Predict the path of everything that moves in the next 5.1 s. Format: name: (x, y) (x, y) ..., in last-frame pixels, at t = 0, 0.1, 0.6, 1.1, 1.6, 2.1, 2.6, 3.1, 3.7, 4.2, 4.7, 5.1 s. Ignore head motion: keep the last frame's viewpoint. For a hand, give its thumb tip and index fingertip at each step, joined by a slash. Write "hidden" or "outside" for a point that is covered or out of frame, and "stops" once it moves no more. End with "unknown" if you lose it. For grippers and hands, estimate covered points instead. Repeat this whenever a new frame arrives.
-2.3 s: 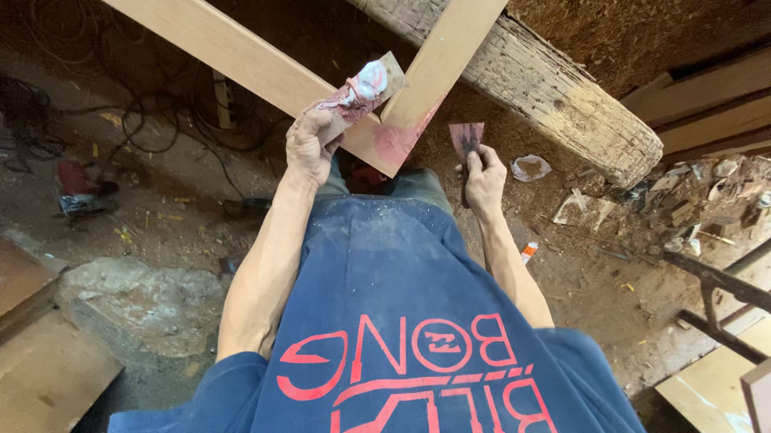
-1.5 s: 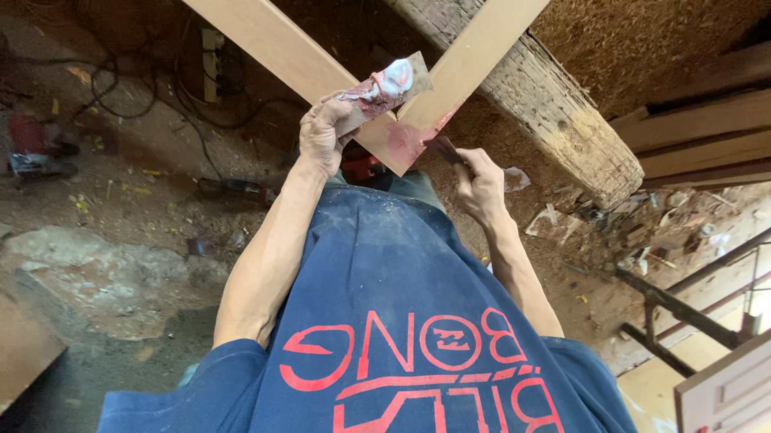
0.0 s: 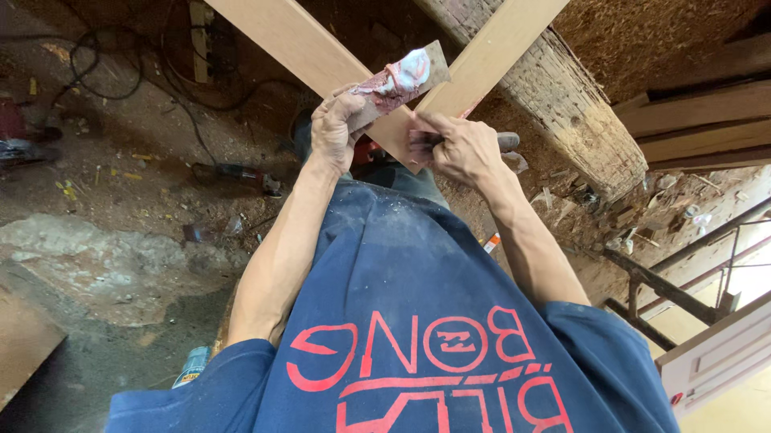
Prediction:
wooden palette with pink and white filler: (401, 81) (401, 83) (400, 81) (400, 80) (396, 76) (396, 87) (393, 93) (397, 97) stops
putty knife: (432, 144) (429, 143) (427, 145) (429, 144) (434, 128) (434, 145) (423, 152) (414, 164) (418, 155) (438, 160) (457, 165) (429, 148)
right hand: (446, 143)/(418, 110) (442, 144)/(419, 104) (440, 149)/(413, 109) (442, 152)/(411, 119) (456, 149)/(434, 121) (454, 155)/(438, 129) (437, 158)/(414, 121) (425, 170)/(415, 126) (426, 159)/(414, 123) (471, 179)/(477, 148) (462, 179)/(459, 160) (437, 167)/(431, 145)

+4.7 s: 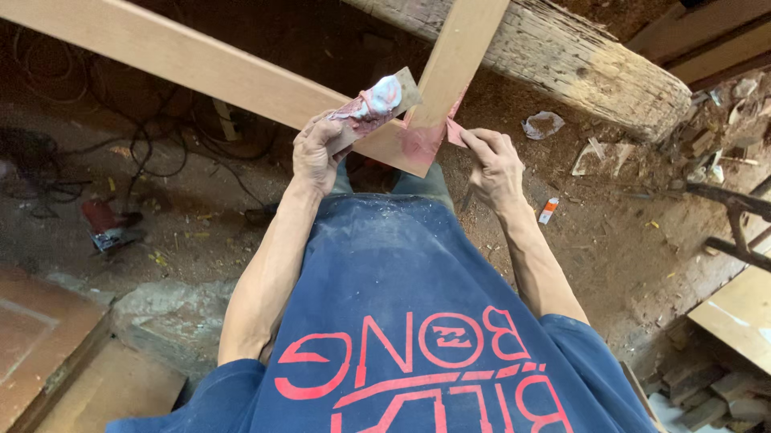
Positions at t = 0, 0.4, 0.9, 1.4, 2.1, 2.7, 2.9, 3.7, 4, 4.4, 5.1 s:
wooden palette with pink and white filler: (373, 106) (377, 105) (373, 107) (372, 103) (372, 106) (373, 100) (375, 99) (390, 101) stops
putty knife: (464, 138) (425, 135) (421, 139) (417, 149) (412, 166) (435, 159) (468, 138) (428, 171) (436, 168) (419, 171) (418, 161)
left hand: (335, 125)/(336, 110) (336, 127)/(339, 112) (333, 128)/(336, 115) (330, 124)/(333, 110) (328, 121)/(333, 104) (330, 107)/(333, 92) (332, 107)/(336, 90) (348, 106)/(353, 90) stops
right hand: (475, 151)/(463, 134) (441, 150)/(425, 132) (446, 149)/(424, 130) (432, 148)/(403, 121) (421, 165)/(397, 149) (422, 176)/(430, 162) (456, 155)/(463, 141) (408, 190)/(425, 167) (416, 185)/(430, 164) (399, 184)/(418, 163) (420, 189)/(422, 156)

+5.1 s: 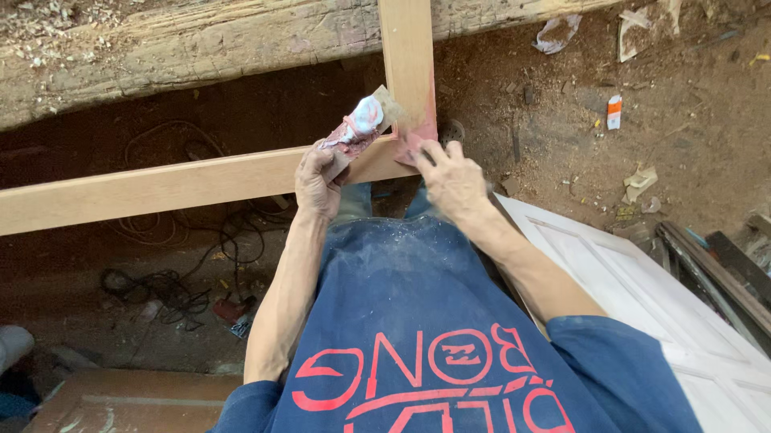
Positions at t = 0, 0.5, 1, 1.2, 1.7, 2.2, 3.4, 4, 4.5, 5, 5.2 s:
wooden palette with pink and white filler: (360, 127) (366, 141) (382, 113) (377, 112) (356, 107) (299, 68) (309, 62) (314, 68) (310, 77) (312, 71) (318, 77)
putty knife: (418, 153) (440, 140) (429, 135) (421, 137) (383, 128) (381, 74) outside outside outside outside outside
left hand: (327, 152)/(329, 142) (333, 166)/(336, 153) (349, 149)/(344, 134) (347, 153)/(340, 139) (334, 150)/(324, 138) (286, 117)/(279, 108) (286, 107)/(281, 98) (288, 112)/(285, 105) (285, 116)/(281, 107) (288, 114)/(284, 105) (293, 118)/(289, 111)
right hand: (439, 173)/(418, 146) (453, 171)/(435, 147) (440, 168)/(436, 146) (433, 166)/(427, 146) (397, 151)/(381, 135) (390, 91)/(386, 79) outside (395, 5)/(385, 4) outside outside outside

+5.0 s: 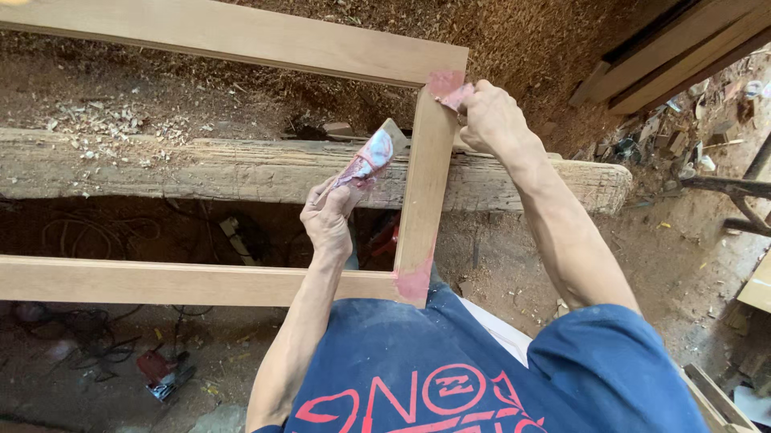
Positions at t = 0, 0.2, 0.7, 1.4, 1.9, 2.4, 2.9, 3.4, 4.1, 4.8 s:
wooden palette with pink and white filler: (371, 159) (372, 163) (375, 161) (377, 167) (379, 171) (385, 168) (392, 170) (389, 168) (407, 141) (357, 115)
putty knife: (461, 99) (452, 87) (439, 89) (449, 81) (457, 88) (455, 91) (473, 87) (488, 83) (412, 165) (417, 184)
left hand: (343, 190)/(338, 179) (344, 192)/(338, 183) (345, 190)/(340, 180) (349, 194)/(345, 182) (350, 196)/(346, 184) (356, 194)/(353, 183) (363, 195)/(357, 184) (358, 194)/(357, 181) (382, 174)/(390, 173) (332, 161)/(324, 152)
right hand: (477, 120)/(459, 108) (456, 107)/(442, 81) (441, 111)/(429, 109) (467, 104)/(448, 87) (465, 118)/(444, 90) (453, 117)/(447, 104) (480, 116)/(461, 91) (509, 98)/(494, 79) (407, 182)/(414, 168) (423, 195)/(423, 187)

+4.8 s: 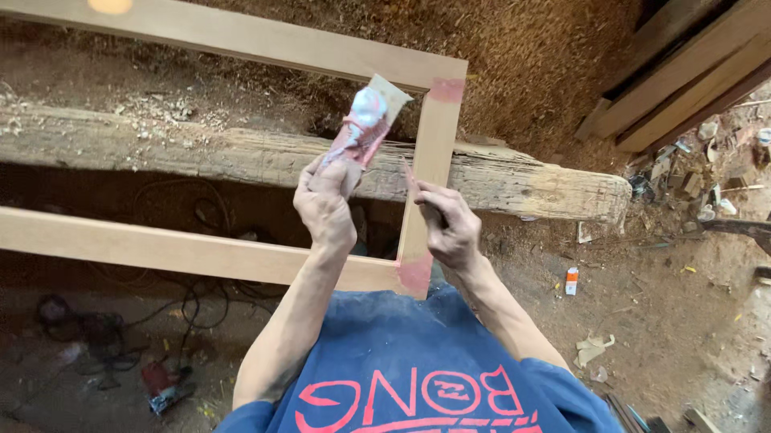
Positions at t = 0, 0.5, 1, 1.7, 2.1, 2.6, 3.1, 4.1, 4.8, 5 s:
wooden palette with pink and white filler: (364, 123) (386, 147) (344, 155) (354, 155) (354, 158) (365, 157) (367, 160) stops
putty knife: (416, 191) (413, 198) (452, 125) (465, 81) (470, 78) (460, 74) (452, 77) (455, 75) (421, 123) (424, 123)
left hand: (336, 163)/(330, 155) (364, 181)/(357, 174) (327, 191)/(323, 187) (337, 189)/(333, 188) (337, 190)/(333, 188) (346, 189)/(341, 187) (347, 189)/(341, 187) (345, 189)/(340, 185) (343, 190)/(335, 183) (339, 192)/(333, 185)
right hand: (421, 203)/(421, 194) (426, 205)/(423, 198) (470, 132)/(449, 125) (489, 72)/(468, 85) (499, 70)/(481, 78) (460, 76)/(464, 76) (461, 73)/(469, 79) (462, 76)/(461, 85) (409, 137)/(426, 121) (410, 134)/(429, 118)

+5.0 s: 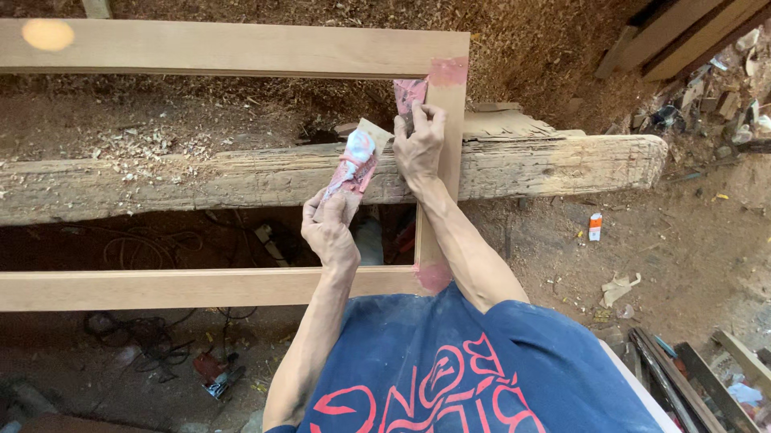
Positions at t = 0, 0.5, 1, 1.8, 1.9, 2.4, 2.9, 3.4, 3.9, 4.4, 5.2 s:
putty knife: (411, 105) (408, 104) (403, 107) (399, 104) (398, 106) (399, 106) (396, 108) (395, 101) (399, 103) (397, 105) (390, 105)
left hand: (335, 196)/(328, 189) (335, 195)/(327, 188) (338, 190)/(331, 183) (335, 193)/(328, 187) (335, 193)/(328, 186) (332, 192)/(325, 186) (320, 191)/(314, 185) (321, 194)/(314, 187) (321, 193)/(313, 185) (322, 193)/(315, 185) (325, 199)/(318, 192)
right hand: (399, 119)/(415, 99) (399, 117)/(414, 102) (393, 125)/(406, 109) (390, 121)/(404, 106) (389, 121)/(404, 104) (393, 120)/(403, 105) (390, 121)/(400, 109) (386, 117)/(398, 103) (386, 118)/(400, 106) (387, 123)/(401, 107) (384, 121)/(391, 106)

